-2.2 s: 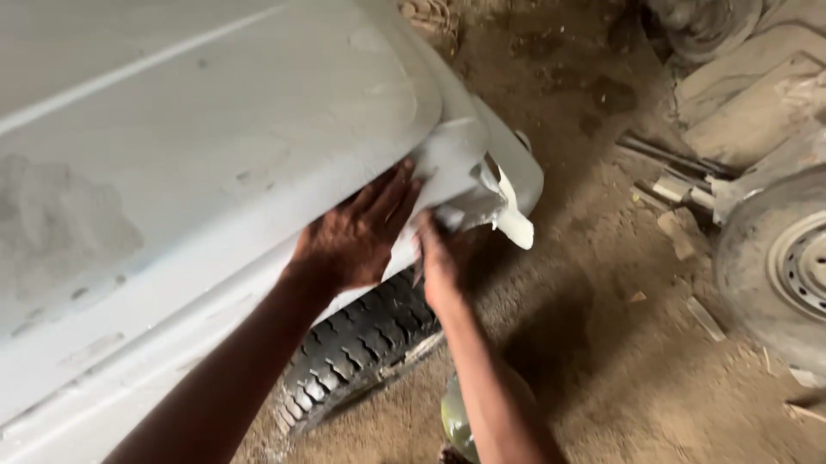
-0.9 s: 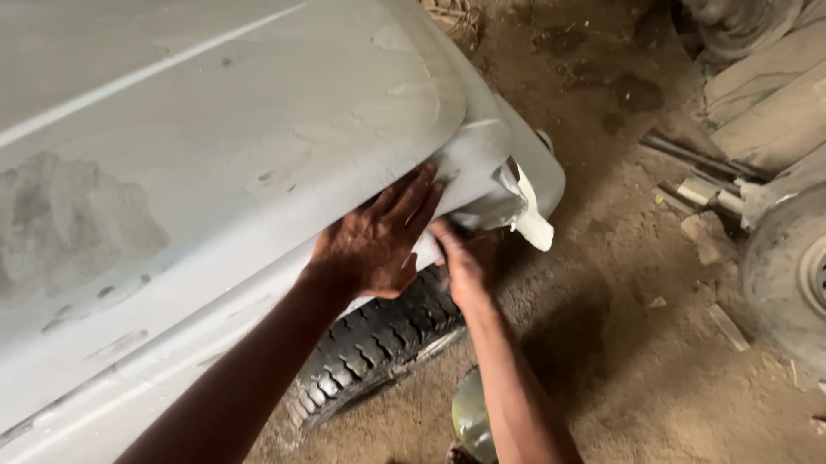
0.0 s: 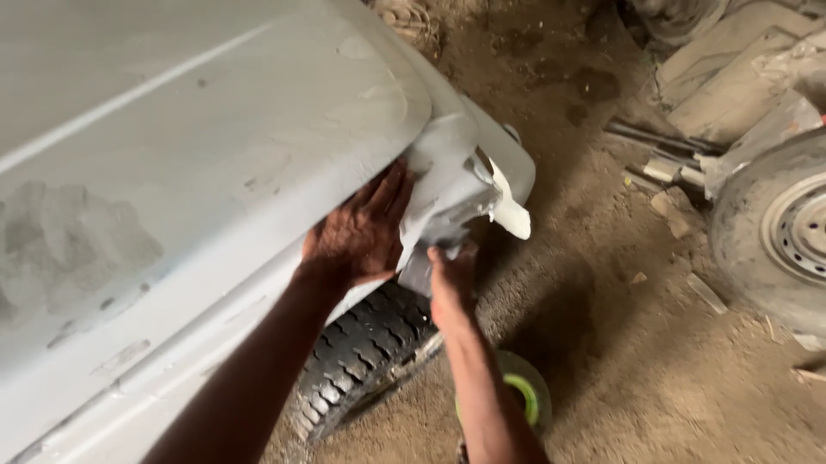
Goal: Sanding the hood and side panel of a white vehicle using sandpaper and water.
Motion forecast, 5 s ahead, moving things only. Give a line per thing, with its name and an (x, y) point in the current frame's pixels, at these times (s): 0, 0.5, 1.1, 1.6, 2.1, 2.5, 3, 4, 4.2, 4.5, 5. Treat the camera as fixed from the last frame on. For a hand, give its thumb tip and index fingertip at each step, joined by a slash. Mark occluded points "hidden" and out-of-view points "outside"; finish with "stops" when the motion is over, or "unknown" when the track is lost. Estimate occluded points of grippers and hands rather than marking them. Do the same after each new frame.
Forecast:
gray sandpaper sheet: (430, 260) (430, 216) (421, 216) (431, 212) (461, 190) (441, 204) (461, 192) (480, 227) (468, 218) (439, 229) (449, 230)
left hand: (394, 237)/(407, 173) (410, 222)/(410, 171) (407, 225)/(411, 172) (401, 224)/(409, 177) (395, 224)/(406, 178) (394, 228)/(406, 179) (389, 231)/(408, 179) (409, 236)/(409, 172) (408, 225)/(410, 170) stops
right hand: (434, 240)/(447, 234) (400, 244)/(412, 207) (366, 233)/(428, 204) (363, 241)/(426, 208) (401, 226)/(449, 189) (388, 230)/(441, 197) (405, 222)/(444, 186) (485, 234)/(491, 213) (454, 214)/(458, 206) (423, 234)/(426, 226) (434, 230)/(455, 221)

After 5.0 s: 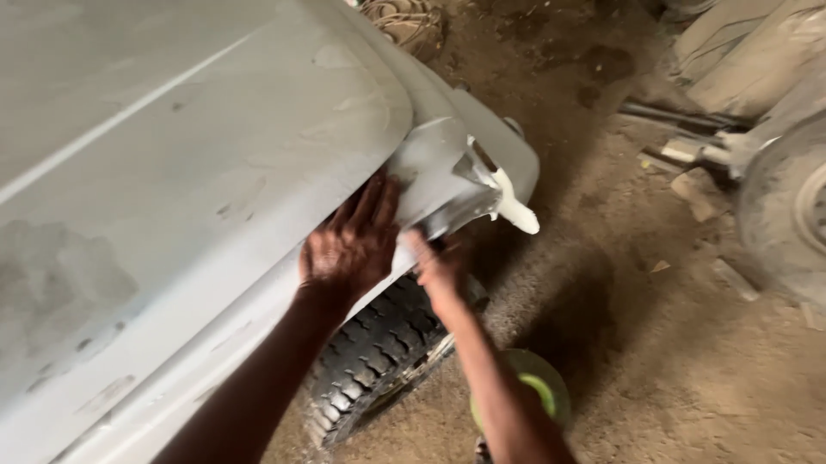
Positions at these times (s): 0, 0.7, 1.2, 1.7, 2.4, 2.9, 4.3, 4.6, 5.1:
gray sandpaper sheet: (436, 229) (436, 219) (426, 223) (416, 239) (443, 292) (456, 248) (421, 220) (416, 221) (484, 315)
left hand: (389, 230)/(387, 178) (385, 232)/(383, 182) (377, 230)/(387, 180) (384, 229)/(381, 176) (414, 208)/(389, 169) (343, 231)/(378, 199) (345, 256)/(371, 220) (343, 260)/(366, 220) (256, 319)/(227, 274)
right hand: (419, 231)/(443, 219) (408, 234)/(407, 244) (401, 231)/(400, 240) (410, 230)/(415, 238) (445, 291)/(472, 270) (440, 254)/(467, 233) (395, 244)/(423, 204) (398, 258)/(414, 211) (491, 326)/(493, 314)

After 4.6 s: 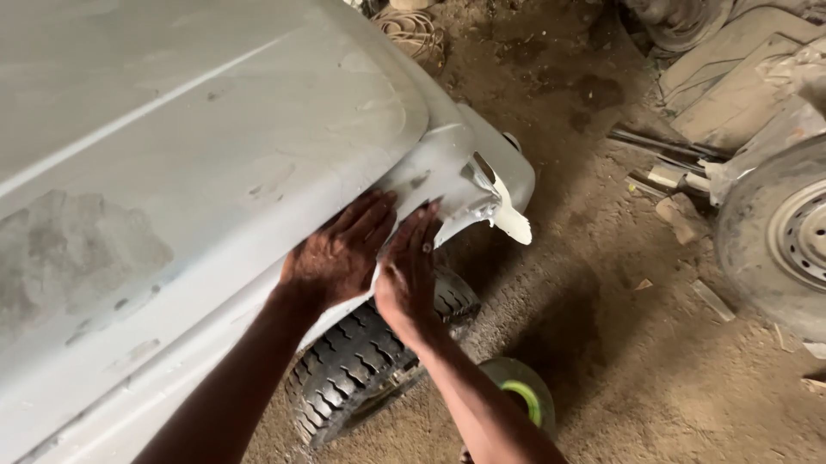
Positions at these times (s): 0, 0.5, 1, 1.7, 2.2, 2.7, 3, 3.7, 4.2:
gray sandpaper sheet: (430, 215) (479, 311) (405, 366) (297, 357) (234, 328) (234, 324) (243, 319) (221, 334) (239, 314)
left hand: (367, 244)/(389, 210) (292, 289)/(274, 247) outside/(86, 407) (151, 334)/(107, 252) (150, 353)/(117, 240) (160, 344)/(116, 229) (158, 346)/(119, 232) (156, 352)/(115, 237) (155, 352)/(115, 238)
right hand: (412, 247)/(429, 206) (486, 320)/(487, 311) (411, 360)/(406, 352) (281, 368)/(293, 342) (214, 356)/(225, 320) (206, 363)/(214, 325) (207, 358)/(222, 320) (197, 352)/(222, 324) (209, 355)/(214, 319)

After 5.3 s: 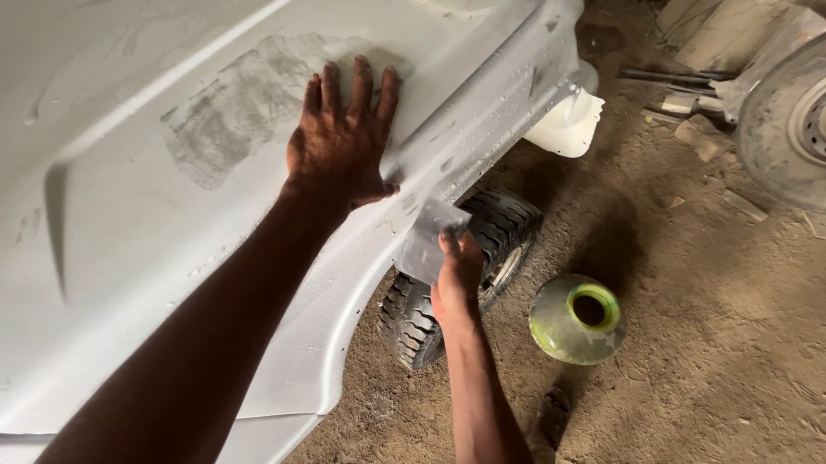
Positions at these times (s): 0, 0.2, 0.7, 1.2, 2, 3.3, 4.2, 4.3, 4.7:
gray sandpaper sheet: (430, 240) (431, 235) (419, 241) (404, 220) (399, 221) (408, 217) (447, 211) (452, 213) (434, 193)
right hand: (444, 230)/(447, 220) (436, 237)/(470, 203) (422, 239)/(431, 211) (396, 264)/(409, 190) (384, 209)/(421, 191) (387, 206)/(423, 193) (438, 208)/(468, 193) (429, 220)/(470, 200) (403, 231)/(427, 186)

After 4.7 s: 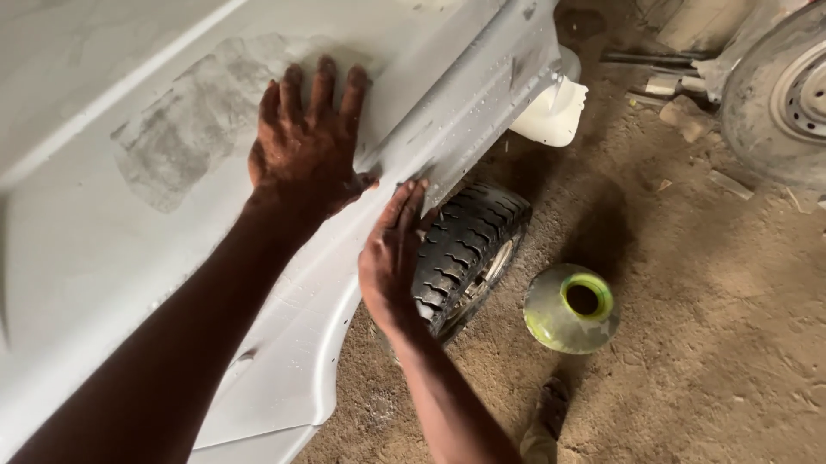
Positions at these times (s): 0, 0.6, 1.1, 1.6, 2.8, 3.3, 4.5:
gray sandpaper sheet: (418, 191) (418, 193) (365, 260) (406, 224) (423, 206) (432, 200) (390, 241)
right hand: (389, 232)/(410, 184) (386, 237)/(410, 184) (360, 292)/(355, 247) (379, 248)/(401, 210) (401, 224)/(430, 197) (395, 225)/(422, 188) (350, 250)/(388, 220)

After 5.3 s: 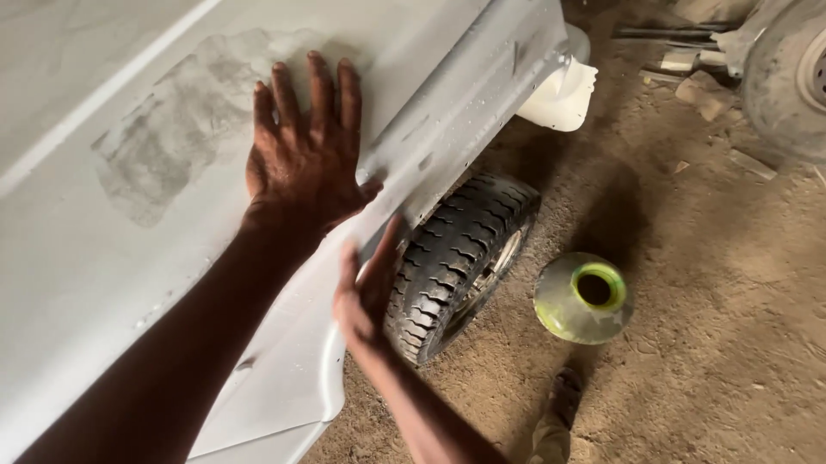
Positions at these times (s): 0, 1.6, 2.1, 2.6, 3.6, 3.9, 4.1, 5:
gray sandpaper sheet: (385, 237) hidden hidden (460, 135) (499, 218) (419, 233) (400, 236) (394, 172)
left hand: (384, 190)/(338, 69) (473, 116)/(513, 102) unknown
right hand: (355, 239)/(403, 216) (575, 356)/(575, 354) unknown

